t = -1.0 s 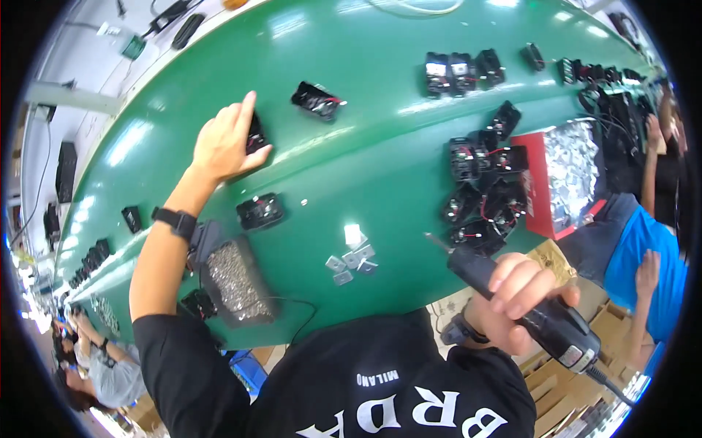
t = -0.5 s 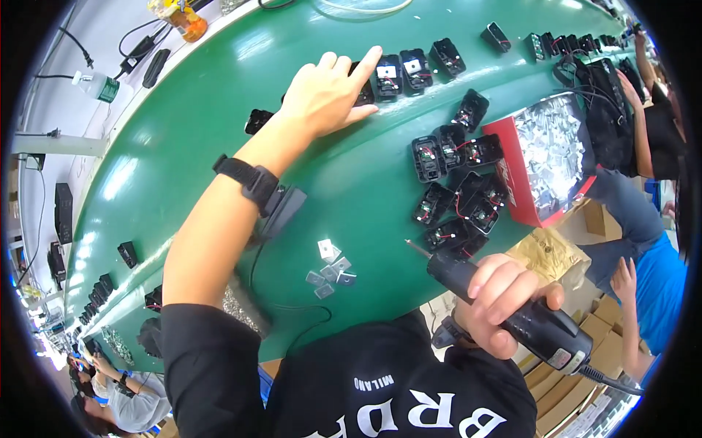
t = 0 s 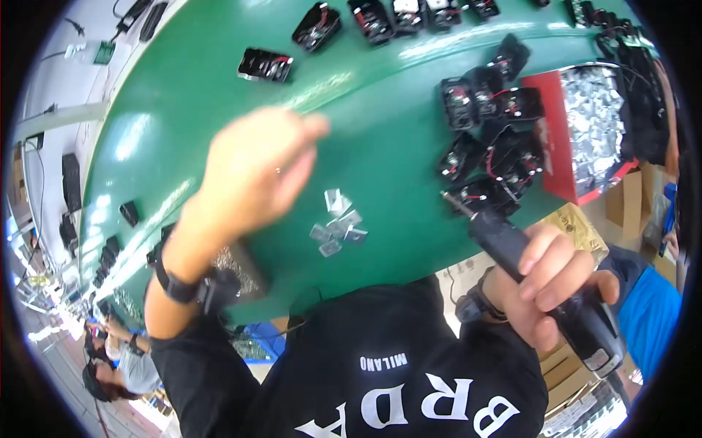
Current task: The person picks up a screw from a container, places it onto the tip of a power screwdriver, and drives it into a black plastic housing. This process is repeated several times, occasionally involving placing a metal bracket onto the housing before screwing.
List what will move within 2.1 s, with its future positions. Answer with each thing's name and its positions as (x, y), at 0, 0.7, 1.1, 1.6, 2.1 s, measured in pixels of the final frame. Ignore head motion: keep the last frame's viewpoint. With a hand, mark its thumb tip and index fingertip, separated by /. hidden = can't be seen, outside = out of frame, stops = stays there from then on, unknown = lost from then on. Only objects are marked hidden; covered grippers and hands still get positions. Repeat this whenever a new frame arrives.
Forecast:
black power screwdriver: (545, 287) (505, 289) (509, 257) (521, 244) (515, 249)
black plastic housing: (316, 27) (316, 27) (316, 27) (292, 42) (293, 40)
small square metal bracket: (333, 199) (302, 132) (278, 13) (261, 29) (246, 44)
left hand: (309, 152)/(326, 122) (295, 144)/(287, 137) (266, 19)/(257, 9) (270, 58)/(301, 15) (252, 54)/(262, 40)
right hand: (540, 331)/(626, 281) (491, 320)/(595, 271) (473, 292)/(569, 230) (482, 284)/(565, 222) (475, 288)/(553, 228)

